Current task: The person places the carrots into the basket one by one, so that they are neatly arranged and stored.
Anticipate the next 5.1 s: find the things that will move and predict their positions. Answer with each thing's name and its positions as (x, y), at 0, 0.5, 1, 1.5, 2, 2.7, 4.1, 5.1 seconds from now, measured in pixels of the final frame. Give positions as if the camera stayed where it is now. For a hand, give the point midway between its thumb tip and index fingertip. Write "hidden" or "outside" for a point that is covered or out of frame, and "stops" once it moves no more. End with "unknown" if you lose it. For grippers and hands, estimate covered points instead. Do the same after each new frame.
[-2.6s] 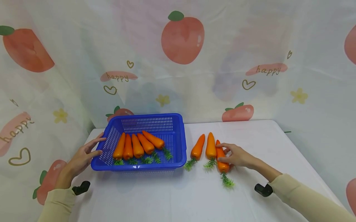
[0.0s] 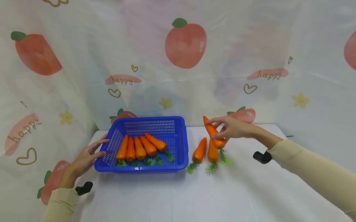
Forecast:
orange carrot with green leaves: (215, 134) (192, 131) (168, 131) (145, 133) (132, 137) (128, 144) (125, 146) (125, 146)
right hand: (215, 131) (192, 128) (167, 129) (147, 130) (133, 135) (130, 140) (129, 139) (156, 126)

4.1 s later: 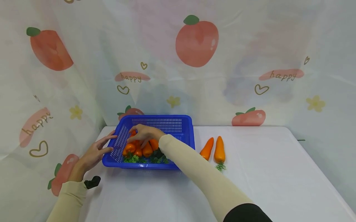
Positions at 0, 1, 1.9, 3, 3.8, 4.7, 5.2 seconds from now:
light orange carrot with green leaves: (220, 152) (220, 152) (220, 152) (220, 152) (219, 152) (222, 150) (227, 139)
right hand: (136, 137) (164, 125) (215, 130) (222, 145) (221, 146) (224, 144) (229, 134)

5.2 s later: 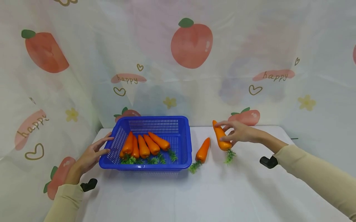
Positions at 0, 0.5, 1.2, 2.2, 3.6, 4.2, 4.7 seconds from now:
light orange carrot with green leaves: (222, 138) (213, 130) (178, 125) (143, 138) (139, 144) stops
right hand: (224, 134) (214, 127) (179, 122) (144, 135) (142, 139) (141, 139) (152, 134)

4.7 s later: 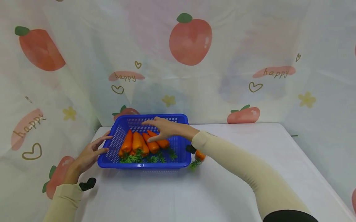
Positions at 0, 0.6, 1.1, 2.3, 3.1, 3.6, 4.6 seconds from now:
right hand: (151, 132) (185, 128) (206, 132) (208, 139) (209, 140) (207, 142) (205, 144)

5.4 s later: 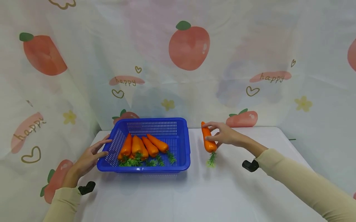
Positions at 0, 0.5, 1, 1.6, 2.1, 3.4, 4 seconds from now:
orange carrot with green leaves: (209, 139) (204, 132) (182, 129) (159, 132) (150, 139) (146, 145) (146, 145)
right hand: (210, 133) (205, 127) (182, 124) (159, 129) (150, 135) (146, 139) (145, 128)

